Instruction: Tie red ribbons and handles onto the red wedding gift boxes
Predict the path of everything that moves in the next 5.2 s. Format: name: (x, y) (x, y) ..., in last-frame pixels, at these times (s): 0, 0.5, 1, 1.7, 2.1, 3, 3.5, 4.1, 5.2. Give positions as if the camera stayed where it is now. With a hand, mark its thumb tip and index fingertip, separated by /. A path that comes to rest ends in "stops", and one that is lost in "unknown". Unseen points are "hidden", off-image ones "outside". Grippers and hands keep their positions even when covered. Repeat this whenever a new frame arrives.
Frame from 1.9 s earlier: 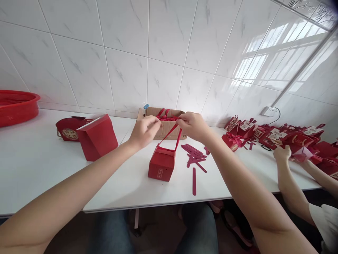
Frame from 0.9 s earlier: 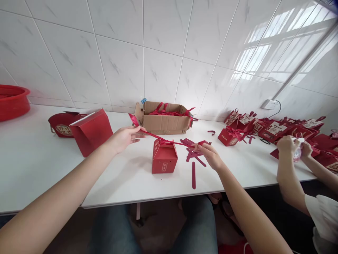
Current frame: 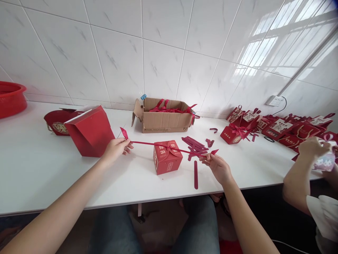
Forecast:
small red cube gift box: (167, 158) (168, 157) (168, 160) (168, 159) (171, 160) (171, 160) (170, 161) (168, 163) (167, 165)
left hand: (135, 139)/(132, 144) (140, 141)/(127, 123) (169, 156)/(170, 149) (166, 147)/(157, 150) (165, 151)/(154, 155) (163, 143)/(160, 150) (175, 139)/(173, 138) (164, 151)/(157, 153) (169, 147)/(164, 148)
right hand: (211, 153)/(208, 160) (204, 137)/(209, 131) (170, 154)/(168, 144) (178, 149)/(185, 158) (180, 147)/(185, 152) (177, 144)/(172, 144) (173, 142)/(177, 139) (172, 145)/(171, 150) (169, 147)/(177, 143)

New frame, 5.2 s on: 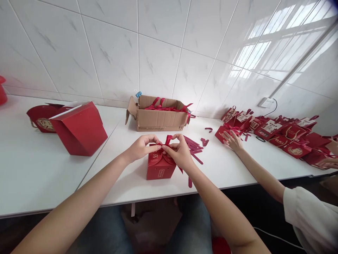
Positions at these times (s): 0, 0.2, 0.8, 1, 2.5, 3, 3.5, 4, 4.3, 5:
red satin ribbon: (165, 147) (164, 146) (164, 148) (161, 148) (164, 153) stops
left hand: (163, 146)/(158, 147) (163, 149)/(161, 144) (164, 151)/(162, 153) (162, 151)/(160, 152) (162, 151)/(162, 153) (161, 152)/(161, 154) (160, 152)/(161, 154) (158, 151)/(158, 153) (160, 152)/(164, 149) (161, 151)/(160, 153)
right hand: (163, 146)/(172, 142) (163, 147)/(172, 141) (164, 144)/(172, 143) (163, 146)/(164, 149) (166, 154)/(162, 153) (181, 162)/(177, 157) (168, 151)/(159, 151) (173, 156)/(161, 162) (171, 155)/(164, 145) (169, 155)/(164, 151)

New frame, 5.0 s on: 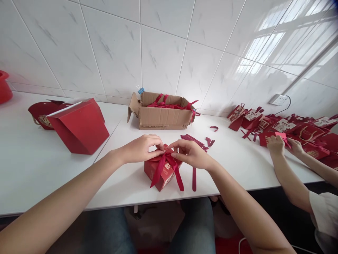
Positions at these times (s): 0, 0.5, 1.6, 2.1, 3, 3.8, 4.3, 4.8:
small red cube gift box: (161, 169) (160, 169) (161, 168) (161, 160) stops
red satin ribbon: (166, 155) (163, 161) (165, 155) (165, 146) stops
left hand: (163, 152)/(162, 154) (160, 151)/(159, 154) (160, 147)/(161, 150) (162, 140)/(164, 143) (164, 138)/(163, 148) (161, 142)/(154, 147) (163, 140)/(157, 147) (163, 139)/(158, 147)
right hand: (172, 156)/(166, 151) (176, 160)/(160, 160) (169, 156)/(163, 152) (173, 147)/(165, 145) (174, 146)/(168, 145) (174, 150)/(165, 150) (174, 150)/(162, 150) (172, 149)/(164, 148)

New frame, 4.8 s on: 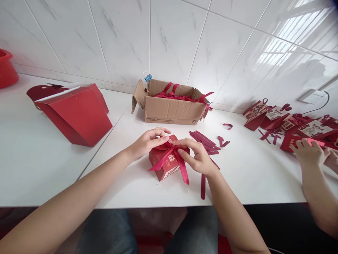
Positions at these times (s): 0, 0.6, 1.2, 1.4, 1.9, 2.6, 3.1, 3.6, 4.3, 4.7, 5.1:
small red cube gift box: (166, 159) (167, 160) (167, 162) (167, 160) (168, 161) (167, 169) (167, 169) (167, 169) (169, 166) stops
red satin ribbon: (172, 147) (170, 150) (170, 154) (173, 151) (173, 149) (172, 160) (174, 162) (174, 157) (176, 155) stops
left hand: (171, 137)/(164, 146) (171, 141)/(161, 147) (172, 143)/(161, 148) (170, 141)/(161, 150) (172, 140)/(159, 150) (176, 145)/(164, 156) (175, 148)/(162, 155) (173, 145)/(158, 154) (170, 134)/(162, 150) (170, 135)/(162, 151) (167, 135)/(163, 151)
right hand: (181, 150)/(172, 148) (181, 152)/(169, 152) (182, 157)/(169, 160) (185, 154)/(173, 150) (185, 144)/(178, 144) (174, 158)/(176, 162) (175, 160)/(179, 165) (179, 155)/(180, 157) (186, 142)/(183, 145) (186, 141)/(184, 144) (187, 139)/(182, 145)

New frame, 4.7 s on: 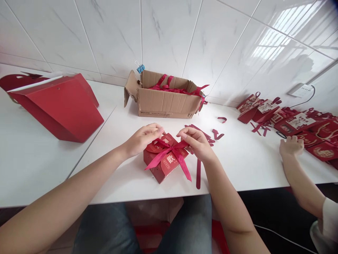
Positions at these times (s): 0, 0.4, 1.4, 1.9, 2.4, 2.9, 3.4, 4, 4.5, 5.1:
small red cube gift box: (164, 159) (164, 159) (166, 161) (166, 162) (167, 161) (166, 161) (166, 160) (165, 161) (220, 155) (255, 134)
red satin ribbon: (172, 148) (172, 148) (177, 148) (176, 150) (175, 151) (172, 149) (171, 148) (172, 149) (234, 146) (262, 126)
left hand: (165, 128)/(157, 145) (162, 129)/(158, 145) (175, 148)/(172, 149) (173, 150)/(170, 153) (171, 152)/(168, 154) (171, 140)/(170, 139) (163, 125)/(156, 140) (148, 117)/(150, 128) (154, 124)/(154, 132) (159, 127)/(156, 131)
right hand: (181, 134)/(179, 138) (182, 133)/(177, 139) (179, 138)/(178, 138) (179, 141)/(180, 140) (179, 143)/(183, 141) (181, 137)/(179, 137) (183, 133)/(180, 142) (187, 165)/(169, 129) (230, 167)/(236, 140) (241, 154)/(260, 153)

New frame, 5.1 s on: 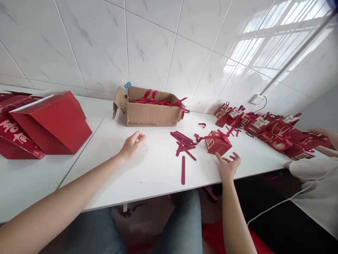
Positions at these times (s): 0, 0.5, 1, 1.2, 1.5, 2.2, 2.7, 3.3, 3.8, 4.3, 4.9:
red floral gift bag with gold characters: (17, 135) outside outside outside (76, 137) (159, 140) (159, 141) (158, 139) (151, 134) stops
dark red handle strip: (199, 138) (199, 138) (199, 138) (199, 138) (199, 138) (199, 138) (199, 138) (188, 133) (202, 135) (192, 128) (162, 149)
left hand: (146, 135)/(144, 139) (33, 145)/outside outside unknown
right hand: (216, 152)/(231, 150) (205, 148)/(208, 144) (205, 148)/(206, 145) (206, 147)/(207, 145) (195, 130)/(192, 125) (166, 130)/(168, 126) (165, 130)/(167, 133) (186, 130)/(185, 131) (199, 136)/(199, 134) (193, 127)/(193, 126) (164, 146)/(162, 146)

